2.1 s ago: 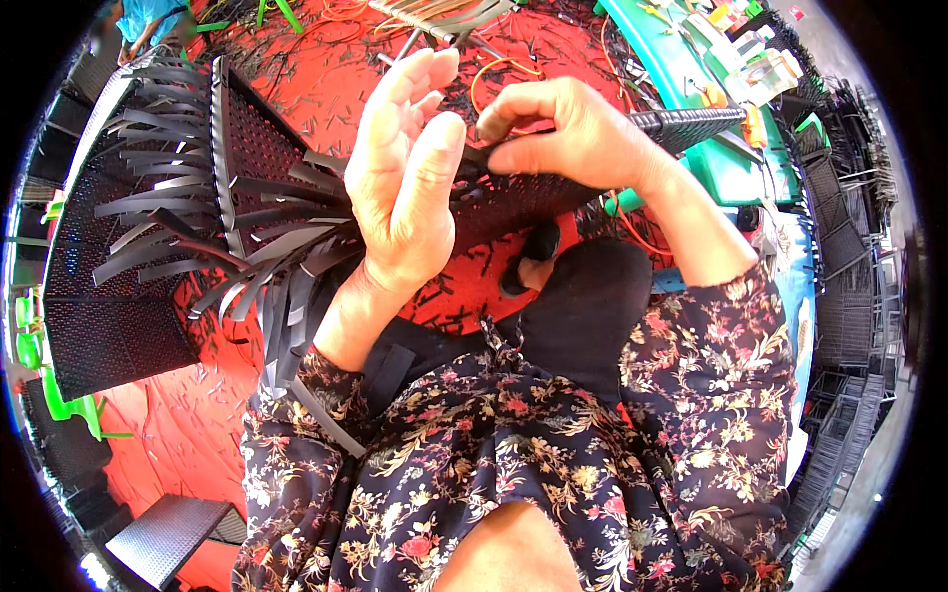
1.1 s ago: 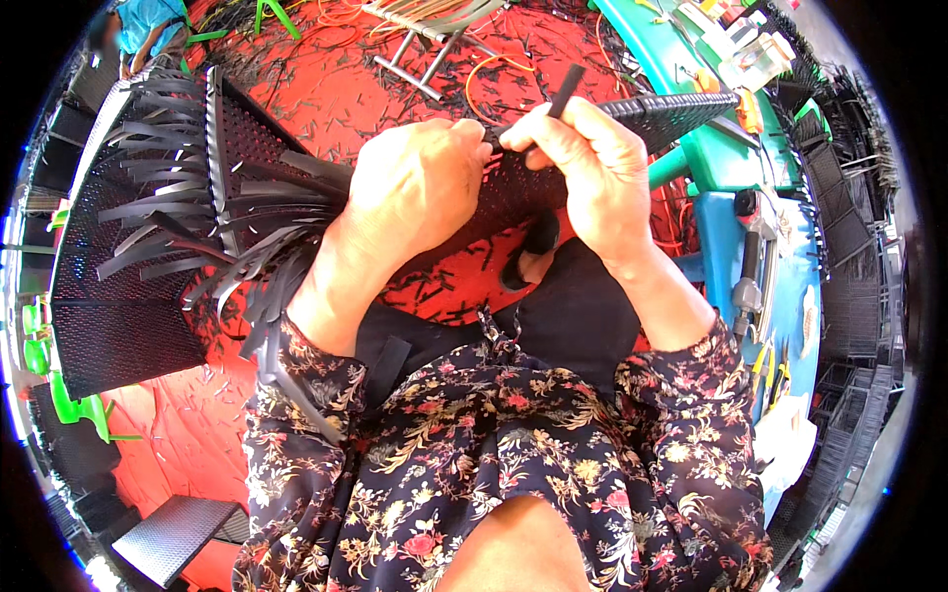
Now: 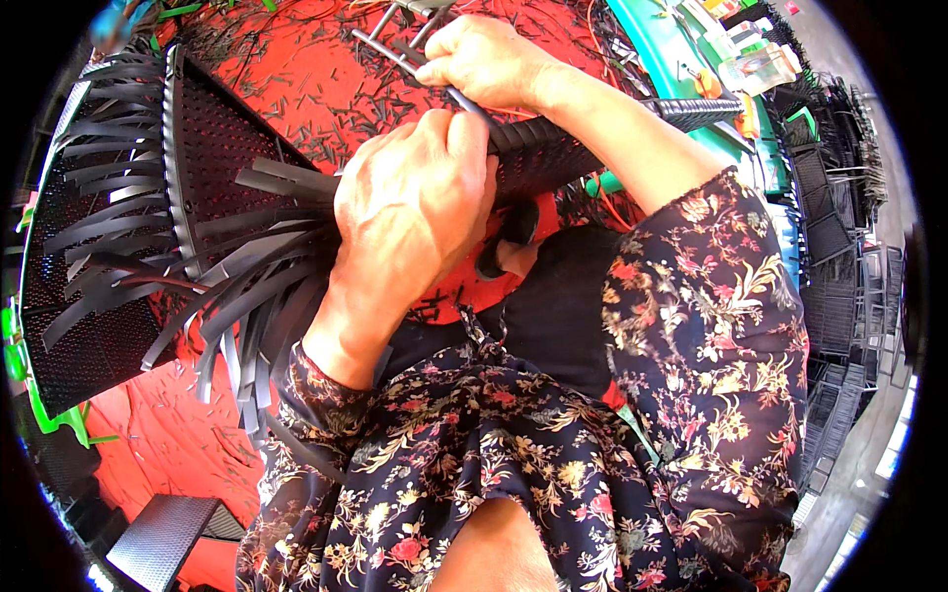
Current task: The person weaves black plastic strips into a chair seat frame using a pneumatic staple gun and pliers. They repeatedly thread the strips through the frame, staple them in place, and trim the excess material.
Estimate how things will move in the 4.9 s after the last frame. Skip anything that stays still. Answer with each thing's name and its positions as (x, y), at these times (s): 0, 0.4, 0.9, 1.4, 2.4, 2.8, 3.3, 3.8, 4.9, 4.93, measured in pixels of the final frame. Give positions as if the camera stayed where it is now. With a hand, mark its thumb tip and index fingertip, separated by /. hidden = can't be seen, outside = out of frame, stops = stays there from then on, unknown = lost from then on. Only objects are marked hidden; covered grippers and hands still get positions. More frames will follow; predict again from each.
black woven chair frame: (496, 175) (501, 176) (501, 178) (500, 172) (494, 195) (495, 175) (505, 203) (496, 178) (483, 197) (479, 198)
black plastic strip: (462, 101) (463, 101) (470, 103) (471, 112) (502, 134) (464, 111) (472, 131) hidden hidden hidden
left hand: (482, 156)/(477, 128) (458, 168)/(489, 125) (456, 163)/(487, 123) (453, 160)/(486, 123) (467, 159)/(473, 135) (465, 155)/(455, 137) (454, 149)/(460, 118) (445, 145)/(449, 120) (457, 143)/(453, 124) (454, 144)/(449, 125)
right hand: (419, 77)/(441, 76) (448, 93)/(419, 52) (473, 93)/(446, 97) (476, 126)/(452, 130) (517, 117)/(526, 112) (442, 92)/(452, 88) (480, 78)/(488, 64) (719, 263)/(747, 265) (497, 143)/(511, 98) (503, 146)/(516, 98)

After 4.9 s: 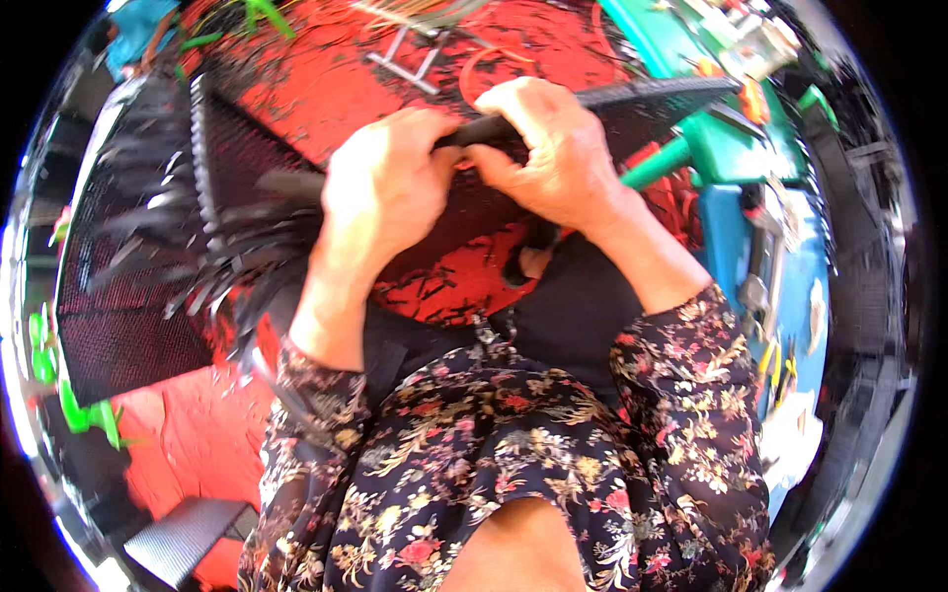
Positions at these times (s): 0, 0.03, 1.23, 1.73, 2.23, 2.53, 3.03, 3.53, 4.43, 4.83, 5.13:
black woven chair frame: (477, 200) (473, 201) (481, 181) (484, 183) (510, 180) (511, 191) (492, 185) (497, 190) (468, 175) (462, 187) (468, 184)
gray pneumatic staple gun: (760, 244) (760, 244) (692, 200) (263, 282) (350, 302) (519, 239) (583, 237) (790, 248) (738, 230) stops
yellow-handled cutting pliers: (773, 360) (773, 360) hidden hidden hidden hidden hidden hidden hidden (588, 131) (516, 112)
left hand: (449, 151)/(443, 134) (446, 152)/(440, 135) (458, 151)/(446, 134) (465, 156)/(459, 134) (489, 162)/(482, 138) (482, 161)/(479, 161) (457, 160)/(449, 135) (408, 127)/(402, 126) (399, 125)/(388, 85) (424, 109)/(428, 109) (439, 115)/(444, 109)
right hand: (485, 147)/(491, 102) (490, 149)/(496, 102) (721, 281)/(703, 215) (643, 295)/(636, 262) (681, 274)/(638, 213) (679, 285)/(643, 230) (720, 250)/(705, 239) (725, 229)/(747, 222) (791, 325)/(803, 317) (596, 151)/(603, 115) (546, 127)/(555, 97)

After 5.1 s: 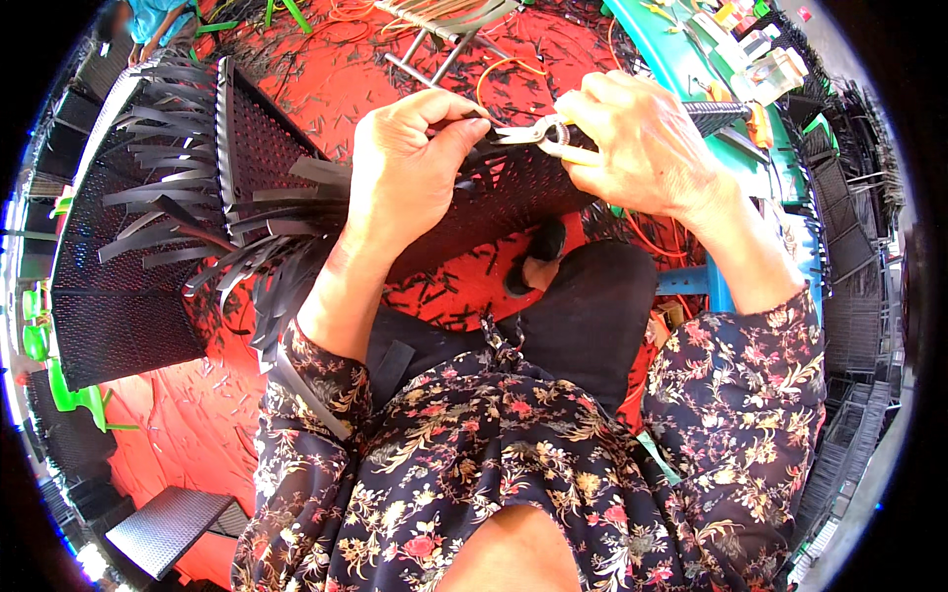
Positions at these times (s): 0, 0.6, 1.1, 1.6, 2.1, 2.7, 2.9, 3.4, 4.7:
black woven chair frame: (496, 195) (523, 178) (491, 198) (486, 208) (505, 195) (525, 203) (522, 207) (519, 220) (535, 288)
yellow-handled cutting pliers: (560, 136) (729, 221) (748, 274) (761, 323) (768, 370) stops
black plastic strip: hidden hidden (457, 139) (458, 129) (560, 136) (588, 126) (547, 112) (565, 127) (639, 244)
left hand: (475, 127)/(481, 121) (509, 233)/(506, 206) (429, 94)/(461, 72) (404, 77)/(432, 43) (485, 166)/(470, 170) (499, 188)/(501, 152) (499, 188)/(493, 145) (473, 207)/(493, 161) (513, 297)/(508, 297)
right hand: (574, 148)/(585, 121) (711, 220)/(724, 193) (754, 271)/(769, 252) (476, 147)/(462, 91) (521, 156)/(530, 154) (566, 155)/(572, 182) (530, 143)/(540, 162) (541, 136)/(546, 148) (594, 287)/(600, 277)

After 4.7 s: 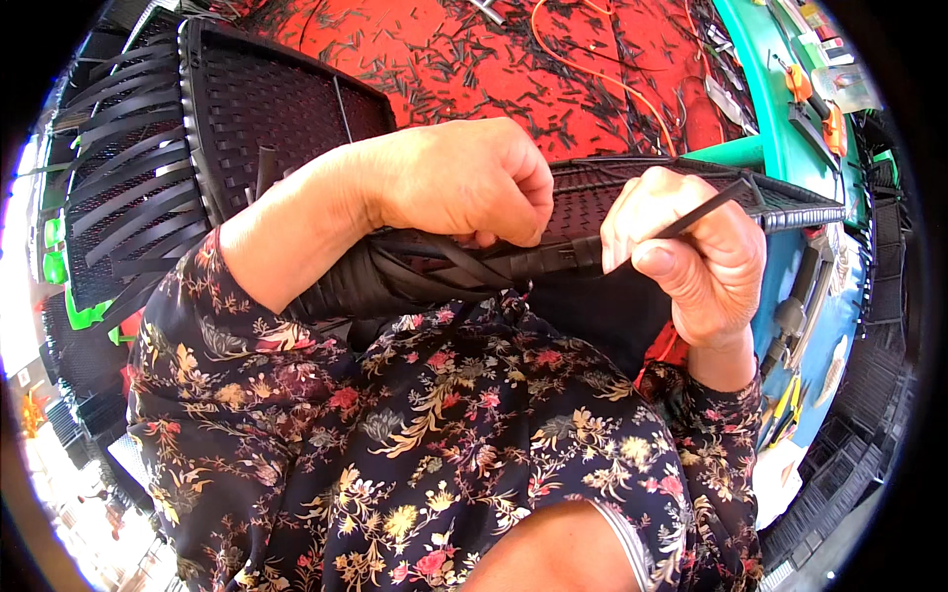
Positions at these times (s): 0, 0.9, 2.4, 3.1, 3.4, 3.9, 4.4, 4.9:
black woven chair frame: (555, 237) (537, 154) (558, 127) (585, 127) (588, 128) (573, 124) (570, 120) (548, 125)
black plastic strip: (693, 216) (606, 51) (528, 39) (540, 77) (545, 71) (529, 74) (529, 74) (527, 108)
left hand: (524, 244)/(518, 242) (447, 139)/(471, 115) (539, 135)/(527, 99) (522, 138)/(552, 89) (508, 141)/(553, 96) (497, 149)/(544, 97) (503, 132)/(547, 85) (494, 129)/(538, 78)
right hand: (621, 257)/(632, 245) (580, 52)/(574, 60) outside (549, 91)/(487, 45) (551, 68)/(523, 63) (534, 89)/(509, 87) (553, 61)/(517, 48) (539, 142)/(535, 59)

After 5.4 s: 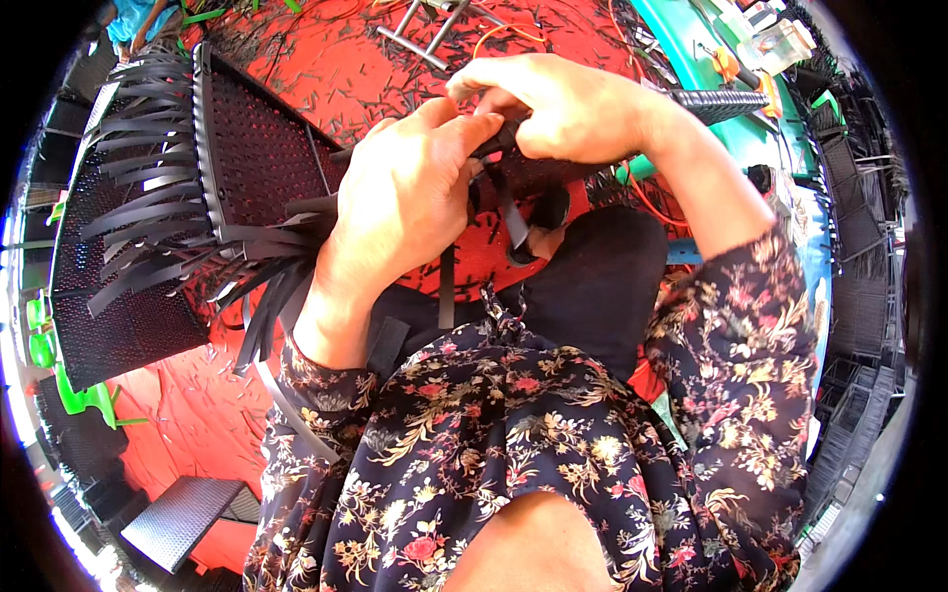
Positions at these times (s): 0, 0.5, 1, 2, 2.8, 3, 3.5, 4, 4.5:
black woven chair frame: (518, 170) (510, 152) (517, 154) (512, 134) (506, 139) (515, 157) (538, 158) (541, 156) (523, 172)
black plastic strip: (496, 145) (499, 146) (516, 145) (508, 139) (514, 142) (544, 148) (512, 116) (478, 110) hidden
left hand: (466, 161)/(489, 124) (468, 168)/(490, 123) (480, 172)/(503, 127) (479, 145)/(492, 101) (484, 141)/(500, 99) (488, 163)/(499, 129) (510, 159)/(490, 132) (495, 149)/(469, 128) (435, 136)/(432, 114)
right hand: (512, 137)/(461, 99) (505, 200)/(453, 133) (533, 185)/(465, 131) (530, 155)/(521, 145) (532, 170)/(538, 165) (545, 189)/(557, 185) (495, 83)/(502, 87) (462, 101)/(477, 105) (657, 98)/(677, 76)

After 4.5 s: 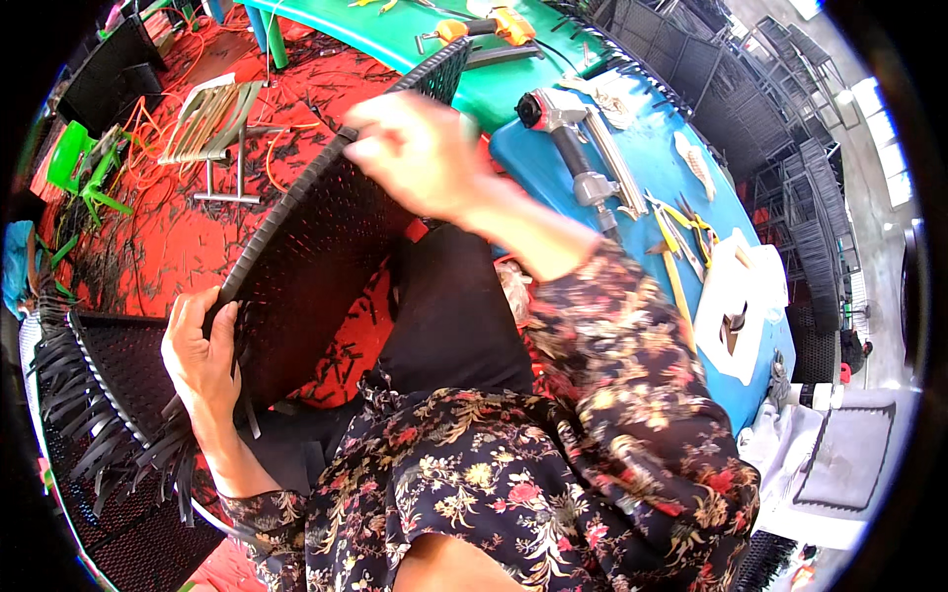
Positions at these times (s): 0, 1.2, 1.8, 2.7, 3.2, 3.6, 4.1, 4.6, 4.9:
black woven chair frame: (304, 289) (272, 287) (278, 296) (313, 294) (310, 286) (318, 261) (317, 275) (299, 266) (279, 296)
gray pneumatic staple gun: (578, 151) (327, 241) (281, 293) (298, 304) (267, 332) (495, 163) (598, 154) stops
left hand: (228, 309)/(218, 295) (250, 295)/(236, 283) (257, 295)/(246, 287) (287, 282)/(271, 278) (283, 277)/(260, 267) (274, 281)/(252, 268) (213, 304)/(206, 287) (175, 306)/(157, 268) (186, 293)/(163, 254)
right hand: (352, 153)/(358, 119) (416, 374)/(408, 335) (377, 392)/(383, 360) (431, 358)/(439, 342) (414, 349)/(424, 332) (539, 173)/(537, 166) (573, 161)/(598, 134) (660, 241)/(691, 211) (683, 216)/(697, 191)

